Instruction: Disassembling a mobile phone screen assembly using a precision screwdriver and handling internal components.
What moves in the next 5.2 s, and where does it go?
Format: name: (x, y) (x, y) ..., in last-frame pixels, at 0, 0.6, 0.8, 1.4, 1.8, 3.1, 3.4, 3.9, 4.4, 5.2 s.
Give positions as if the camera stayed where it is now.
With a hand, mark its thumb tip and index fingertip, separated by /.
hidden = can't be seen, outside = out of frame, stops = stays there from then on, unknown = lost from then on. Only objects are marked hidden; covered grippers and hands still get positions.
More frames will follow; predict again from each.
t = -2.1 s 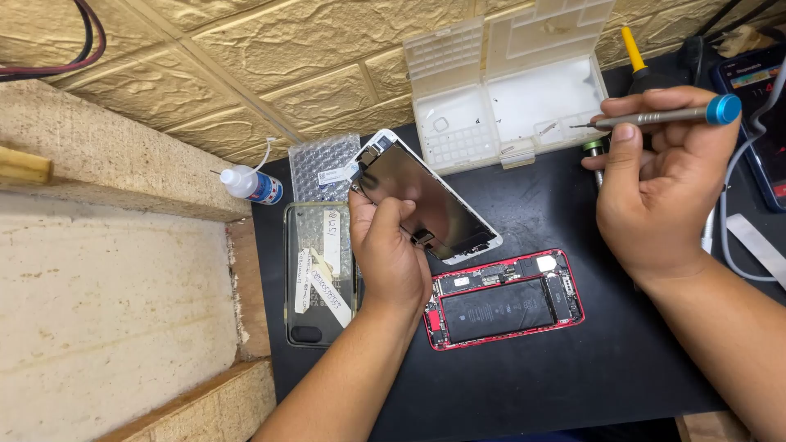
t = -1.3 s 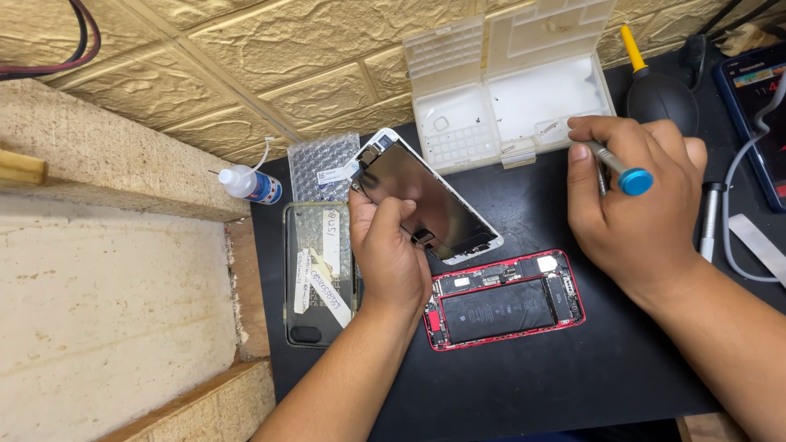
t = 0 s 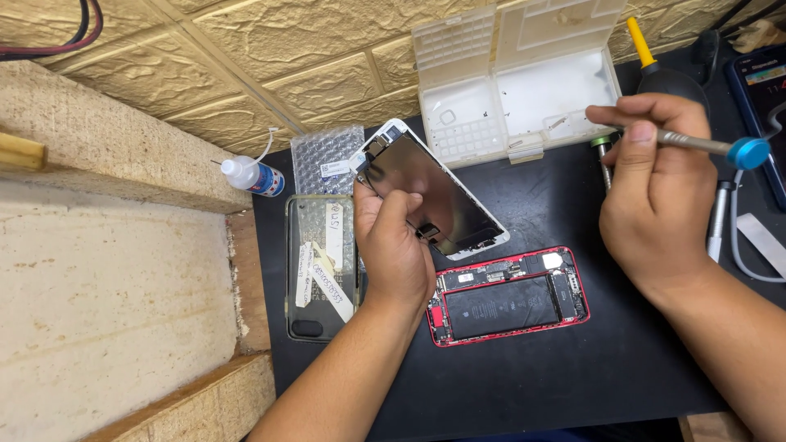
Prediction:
white-framed phone screen assembly: (430, 192) (430, 192) (430, 192) (451, 178) (506, 198) (519, 244) stops
precision screwdriver with blue cap: (688, 142) (686, 138) (686, 135) (709, 170) (701, 158) (653, 214) (647, 211) (642, 210) (624, 233) (631, 223)
left hand: (414, 201)/(399, 171) (414, 200)/(399, 170) (415, 200)/(400, 170) (429, 176)/(407, 135) (488, 228)/(471, 155) (520, 251)/(518, 238) stops
right hand: (641, 120)/(630, 111) (644, 118)/(612, 118) (645, 116)/(616, 119) (667, 147)/(649, 132) (640, 130)/(736, 95) (573, 232)/(771, 179) (569, 233)/(759, 172) (564, 242)/(750, 170) (557, 252)/(724, 214) (582, 253)/(731, 196)

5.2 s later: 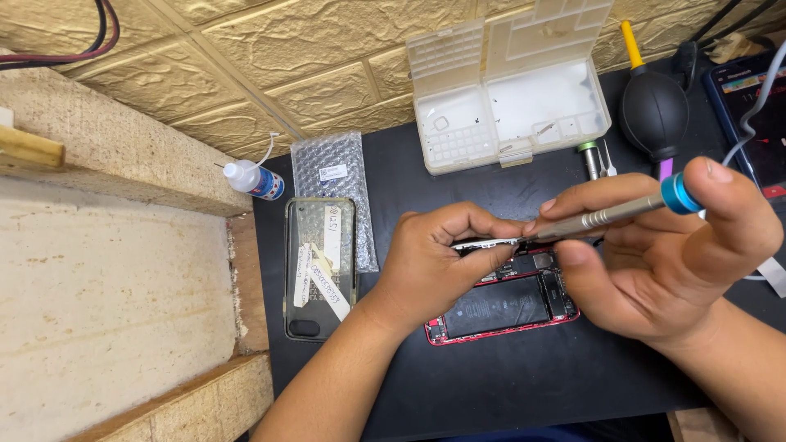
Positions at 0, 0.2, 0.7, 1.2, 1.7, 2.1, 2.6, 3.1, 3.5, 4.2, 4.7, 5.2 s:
white-framed phone screen assembly: (511, 243) (511, 243) (511, 243) (517, 238) (532, 230) (531, 231) (531, 230) (531, 230) (530, 229) (530, 228) (529, 228) (511, 212)
precision screwdriver with blue cap: (608, 216) (608, 206) (609, 193) (627, 184) (672, 101) (651, 116) (633, 122) (610, 149) (634, 130) (640, 128) (650, 125) (690, 133)
left hand: (510, 247)/(514, 238) (511, 247)/(512, 238) (511, 246)/(512, 235) (511, 245)/(512, 235) (500, 241)/(501, 232) (501, 241)/(499, 232) (499, 241)/(503, 232) (501, 241)/(504, 232) (499, 241)/(501, 232) (500, 240)/(499, 229) (499, 240)/(498, 231) (479, 226)/(477, 213)
right hand: (566, 247)/(689, 187) (568, 233)/(689, 168) (557, 221)/(686, 141) (590, 206)/(739, 119) (630, 112)/(665, 83) (618, 111)/(647, 108) (606, 124)/(614, 113) (583, 142)/(578, 128) (600, 134)/(584, 127) (604, 133)/(590, 126) (609, 126)/(592, 116) (631, 118)/(631, 116)

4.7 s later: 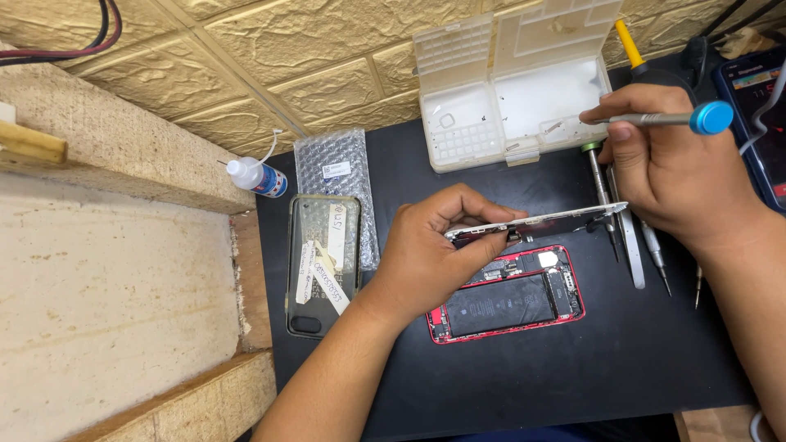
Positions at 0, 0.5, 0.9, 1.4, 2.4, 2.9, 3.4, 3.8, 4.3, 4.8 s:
white-framed phone screen assembly: (537, 223) (518, 207) (516, 203) (514, 202) (514, 205) (517, 205) (518, 204) (499, 198) (501, 189) (501, 189)
precision screwdriver with blue cap: (660, 119) (702, 126) (689, 121) (664, 131) (657, 126) (656, 120) (657, 131) (620, 140) (632, 130) (637, 122)
left hand: (506, 235)/(505, 226) (485, 221)/(484, 208) (478, 224)/(493, 196) (474, 221)/(495, 198) (478, 221)/(494, 204) (479, 220)/(495, 203) (475, 219)/(498, 204) (464, 215)/(484, 203) (460, 204)/(482, 188) (463, 207)/(485, 188)
right hand: (618, 121)/(600, 110) (641, 111)/(641, 110) (623, 143)/(761, 65) (600, 156)/(743, 54) (594, 159)/(736, 40) (586, 160)/(723, 33) (609, 167)/(714, 64) (597, 172)/(677, 81) (583, 166)/(692, 74) (612, 164)/(705, 63)

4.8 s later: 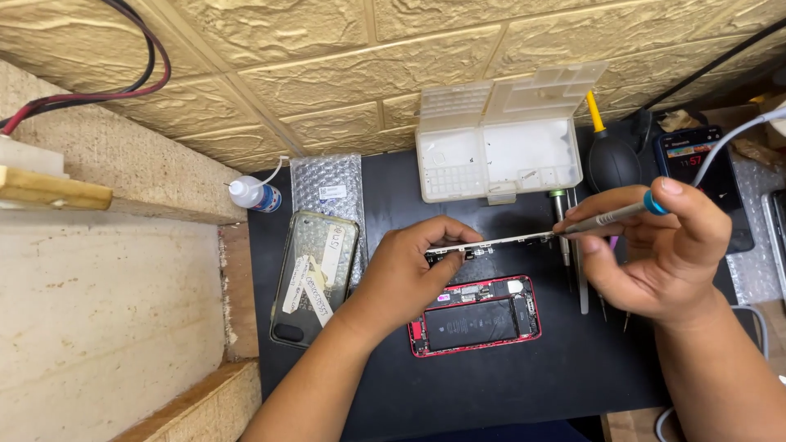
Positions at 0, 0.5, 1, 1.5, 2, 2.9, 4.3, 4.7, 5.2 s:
precision screwdriver with blue cap: (607, 219) (617, 207) (657, 186) (627, 181) (626, 182) (621, 191) (614, 180) (663, 195) (678, 180)
left hand: (457, 256)/(478, 242) (463, 254)/(481, 242) (463, 261)/(483, 247) (464, 259)/(482, 245) (465, 258)/(483, 246) (465, 259)/(483, 245) (462, 256)/(480, 242) (465, 258)/(479, 244) (464, 252)/(465, 229)
right hand: (584, 241)/(660, 195) (596, 225)/(676, 173) (614, 198)/(762, 142) (596, 181)/(613, 174) (593, 184)/(610, 176) (579, 186)/(588, 181) (578, 176)/(578, 171) (639, 191)/(630, 182) (654, 187)/(634, 212)

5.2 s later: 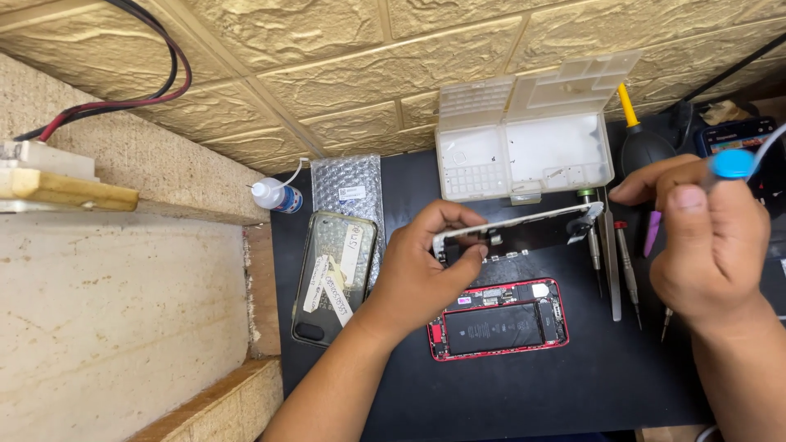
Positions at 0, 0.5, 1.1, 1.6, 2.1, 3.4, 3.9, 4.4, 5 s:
white-framed phone screen assembly: (518, 233) (483, 283) (484, 297) stops
precision screwdriver with blue cap: (712, 178) (685, 202) (561, 239) (556, 238) (546, 245) (549, 246) (550, 245) (572, 239) (574, 200)
left hand: (480, 251)/(481, 228) (483, 239)/(481, 217) (494, 255)/(484, 242) stops
right hand: (685, 186)/(662, 212) (641, 203)/(643, 196) (530, 251)/(604, 232) (523, 248)/(591, 229) (515, 252)/(573, 236) (526, 254)/(580, 226) (518, 255)/(582, 238) (546, 249)/(620, 232) (549, 214)/(598, 176)

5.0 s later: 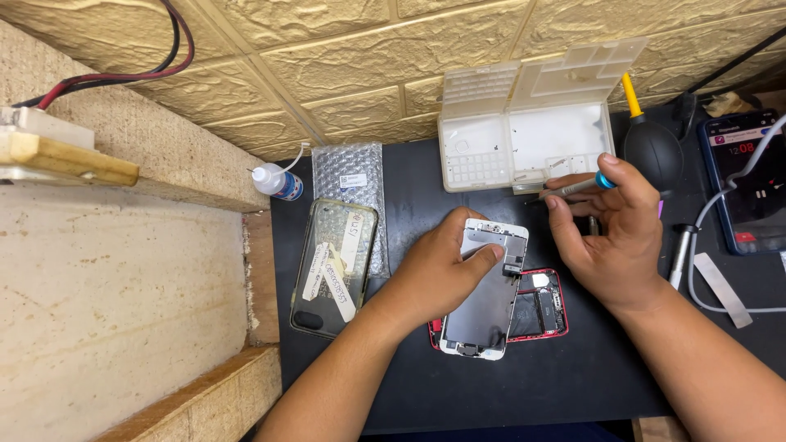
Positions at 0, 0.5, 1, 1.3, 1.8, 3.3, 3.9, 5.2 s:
precision screwdriver with blue cap: (577, 188) (574, 239) (572, 254) (598, 245) (601, 249) (550, 232) (542, 238) (550, 230)
right hand: (552, 203)/(602, 163) (542, 212)/(538, 218) (546, 227)/(531, 215) (567, 215)/(548, 212) (572, 227)/(603, 224) (516, 245)/(586, 224) (519, 245)/(573, 215) (529, 244)/(593, 219)

